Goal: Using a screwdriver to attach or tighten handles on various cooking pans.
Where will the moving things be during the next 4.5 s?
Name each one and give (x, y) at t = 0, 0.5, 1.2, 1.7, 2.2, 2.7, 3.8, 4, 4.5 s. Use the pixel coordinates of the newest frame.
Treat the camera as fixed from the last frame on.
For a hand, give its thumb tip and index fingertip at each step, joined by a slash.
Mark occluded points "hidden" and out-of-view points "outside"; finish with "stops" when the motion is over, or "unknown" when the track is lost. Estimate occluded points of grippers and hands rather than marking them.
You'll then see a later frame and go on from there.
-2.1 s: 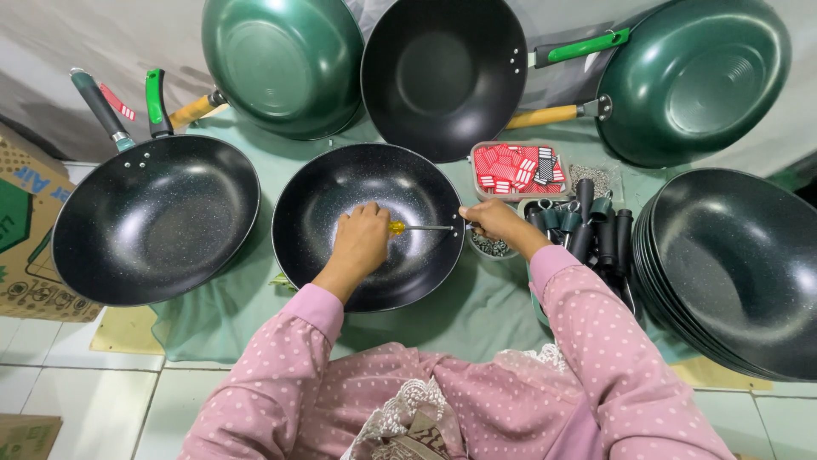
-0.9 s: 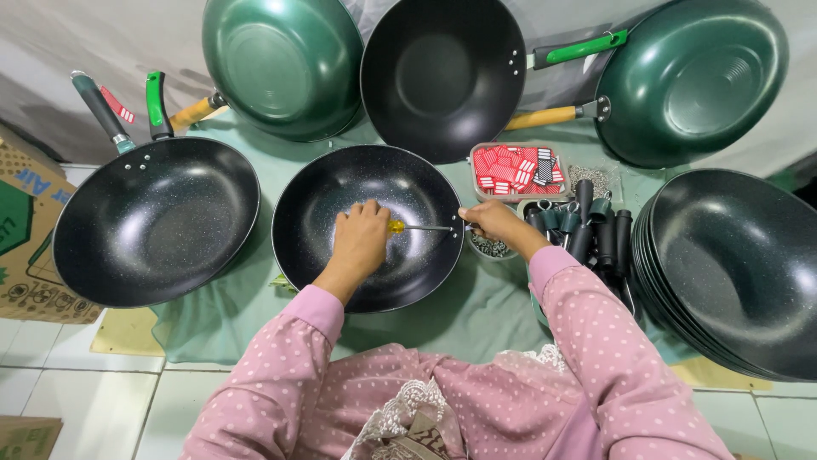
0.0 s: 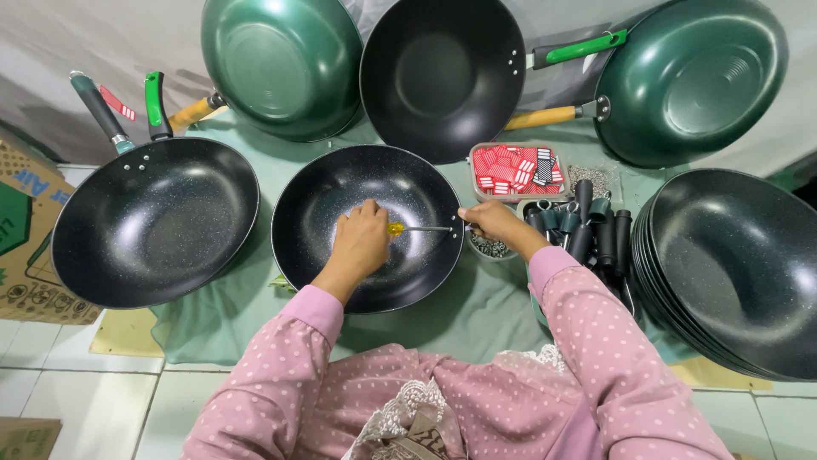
right hand: (461, 214)/(462, 221) (461, 212)/(463, 220) (461, 212)/(463, 221) (461, 213)/(463, 222) (462, 213)/(463, 221) (462, 212)/(463, 220) (463, 213)/(465, 222) (463, 213)/(465, 222) (479, 217)/(479, 210)

